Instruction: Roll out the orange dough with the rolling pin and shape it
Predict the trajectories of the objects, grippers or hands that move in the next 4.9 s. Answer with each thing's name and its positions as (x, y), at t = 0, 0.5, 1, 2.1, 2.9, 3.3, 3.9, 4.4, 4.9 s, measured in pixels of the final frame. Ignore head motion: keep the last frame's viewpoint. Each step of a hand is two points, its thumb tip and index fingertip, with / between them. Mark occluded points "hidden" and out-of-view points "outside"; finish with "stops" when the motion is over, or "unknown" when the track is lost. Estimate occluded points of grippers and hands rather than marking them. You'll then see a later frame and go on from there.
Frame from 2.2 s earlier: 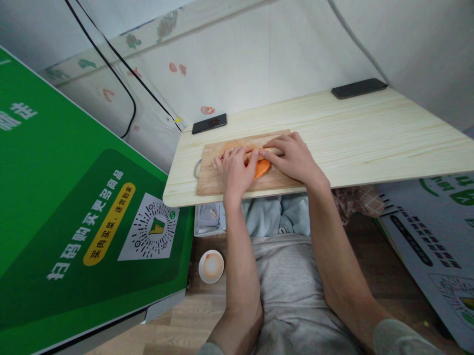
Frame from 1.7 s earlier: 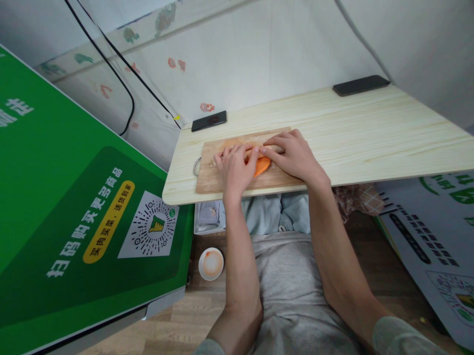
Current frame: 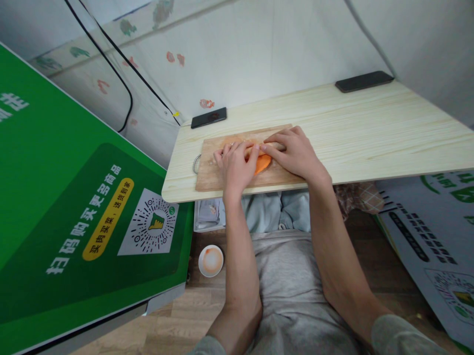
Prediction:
right hand: (261, 145)/(260, 146) (261, 145)/(259, 146) (261, 145)/(259, 146) (261, 144)/(259, 145) (262, 144)/(260, 144) (262, 147)/(260, 145) (264, 152)/(262, 144) (267, 160)/(263, 146) (263, 153)/(261, 145)

